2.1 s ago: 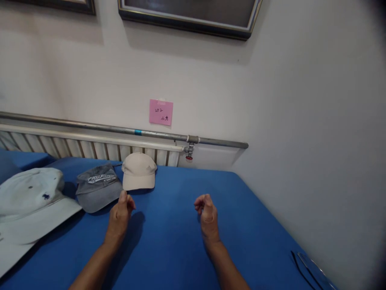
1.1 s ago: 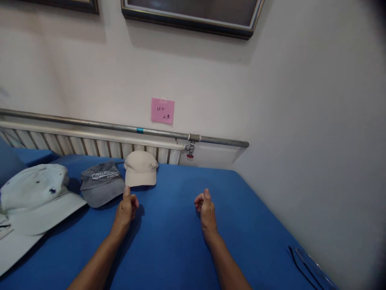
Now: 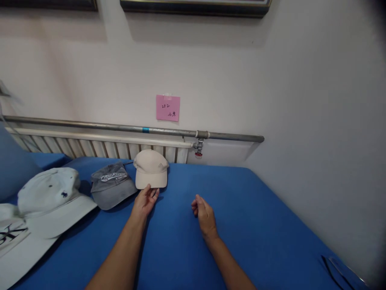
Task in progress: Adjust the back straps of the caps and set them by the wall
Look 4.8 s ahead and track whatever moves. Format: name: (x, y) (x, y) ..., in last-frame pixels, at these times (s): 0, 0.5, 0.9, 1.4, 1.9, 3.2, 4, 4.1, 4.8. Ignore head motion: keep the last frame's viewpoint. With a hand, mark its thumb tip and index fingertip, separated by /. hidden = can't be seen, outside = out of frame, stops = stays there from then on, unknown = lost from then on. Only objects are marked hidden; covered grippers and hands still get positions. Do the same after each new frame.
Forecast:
beige baseball cap: (151, 168) (153, 185) (155, 184) (180, 244) (172, 259) (172, 234) (175, 236) (175, 237) (171, 237)
left hand: (151, 184)/(151, 182) (149, 215)/(145, 211) (139, 220)/(132, 215) (141, 215)/(138, 208) (146, 208)/(147, 211) (165, 257)/(164, 254) (159, 260)/(166, 247) (161, 256)/(163, 248) (153, 246)/(155, 243)
right hand: (197, 194)/(192, 206) (209, 206)/(201, 215) (206, 211)/(200, 218) (209, 211)/(191, 212) (197, 237)/(193, 221) (197, 225)/(195, 215) (200, 226)/(198, 217) (200, 225)/(199, 217) (202, 226)/(199, 220)

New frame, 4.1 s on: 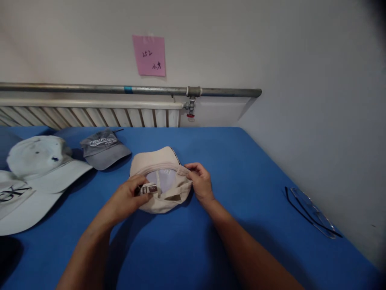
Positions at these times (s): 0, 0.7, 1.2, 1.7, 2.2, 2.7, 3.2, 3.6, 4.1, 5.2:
left hand: (152, 195)/(154, 190) (144, 188)/(147, 187) (147, 188)/(148, 192) (152, 195)/(149, 201) (152, 192)/(150, 197) (153, 193)/(151, 198) (150, 194)/(149, 197) (150, 193)/(149, 198) (148, 193)/(148, 197) (157, 198)/(159, 202)
right hand: (188, 173)/(187, 167) (190, 174)/(188, 170) (162, 187)/(155, 180) (150, 195)/(151, 195) (152, 195)/(155, 190) (154, 196)/(156, 190) (154, 196)/(154, 189) (154, 192)/(155, 190) (166, 183)/(162, 182) (166, 213)/(168, 213)

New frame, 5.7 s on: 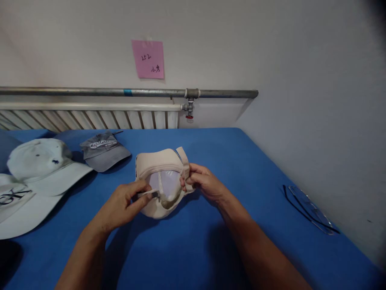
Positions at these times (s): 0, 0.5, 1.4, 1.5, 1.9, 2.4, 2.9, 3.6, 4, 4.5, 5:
left hand: (152, 193)/(149, 201) (149, 188)/(147, 192) (153, 192)/(150, 191) (154, 192)/(150, 192) (155, 201)/(155, 191) (149, 190)/(150, 183) (149, 194)/(151, 185) (150, 193)/(151, 185) (152, 196)/(153, 186) (154, 195)/(155, 188) (155, 191)/(157, 185)
right hand: (187, 180)/(183, 179) (174, 181)/(171, 181) (159, 188)/(160, 190) (156, 191)/(159, 191) (156, 191)/(163, 192) (163, 184)/(163, 191) (162, 190)/(161, 199) (161, 193)/(161, 195) stops

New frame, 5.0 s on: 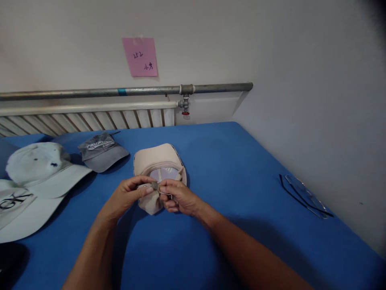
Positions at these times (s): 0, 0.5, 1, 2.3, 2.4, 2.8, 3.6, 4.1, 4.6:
left hand: (153, 187)/(155, 182) (154, 189)/(156, 182) (153, 188)/(155, 182) (156, 190)/(155, 186) (156, 190)/(155, 187) (157, 190)/(149, 189) (156, 193)/(150, 191) (154, 190)/(146, 203) (146, 198)/(140, 207)
right hand: (158, 189)/(161, 190) (157, 190)/(161, 190) (161, 188)/(162, 187) (162, 191)/(161, 186) (162, 191)/(162, 185) (162, 192)/(161, 187) (155, 201)/(150, 194) (155, 195)/(152, 193) (153, 199)/(149, 195)

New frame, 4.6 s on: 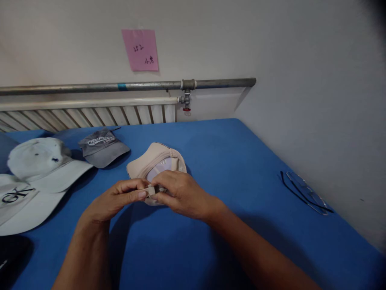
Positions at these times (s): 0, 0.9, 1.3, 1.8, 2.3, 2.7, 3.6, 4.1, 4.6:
beige baseball cap: (157, 168) (157, 169) (156, 170) (155, 174) (157, 174) (165, 199) (156, 191) stops
left hand: (148, 192)/(142, 202) (145, 194)/(139, 202) (145, 197)/(143, 197) (156, 204)/(147, 202) (155, 209)/(150, 207) (138, 194)/(135, 191) (147, 209)/(143, 213) (145, 209)/(141, 216) (145, 223)/(153, 202)
right hand: (155, 193)/(150, 190) (153, 196)/(152, 192) (163, 190)/(155, 183) (175, 185)/(170, 181) (197, 176)/(181, 176) (203, 184)/(196, 188) (150, 219)/(147, 211) (157, 210)/(159, 213) (162, 212)/(156, 207)

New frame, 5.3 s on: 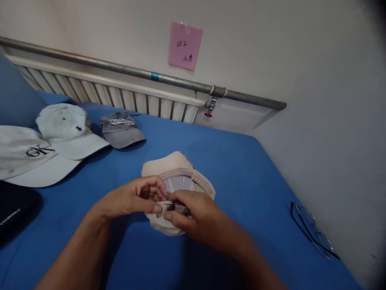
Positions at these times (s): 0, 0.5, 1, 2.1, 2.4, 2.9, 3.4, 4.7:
beige baseball cap: (176, 185) (176, 186) (176, 187) (175, 189) (176, 189) (175, 184) (170, 186) (169, 188)
left hand: (164, 209)/(165, 198) (168, 215)/(166, 215) (169, 215)/(165, 217) (164, 209)/(173, 203) (161, 199)/(168, 191) (164, 202)/(172, 193) (162, 222)/(163, 225) (165, 214)/(173, 223)
right hand: (168, 214)/(169, 213) (171, 224)/(170, 217) (170, 225)/(172, 219) (176, 204)/(186, 213) (183, 197)/(185, 206) (174, 202)/(167, 197) (172, 219)/(174, 216) (181, 220)/(183, 215)

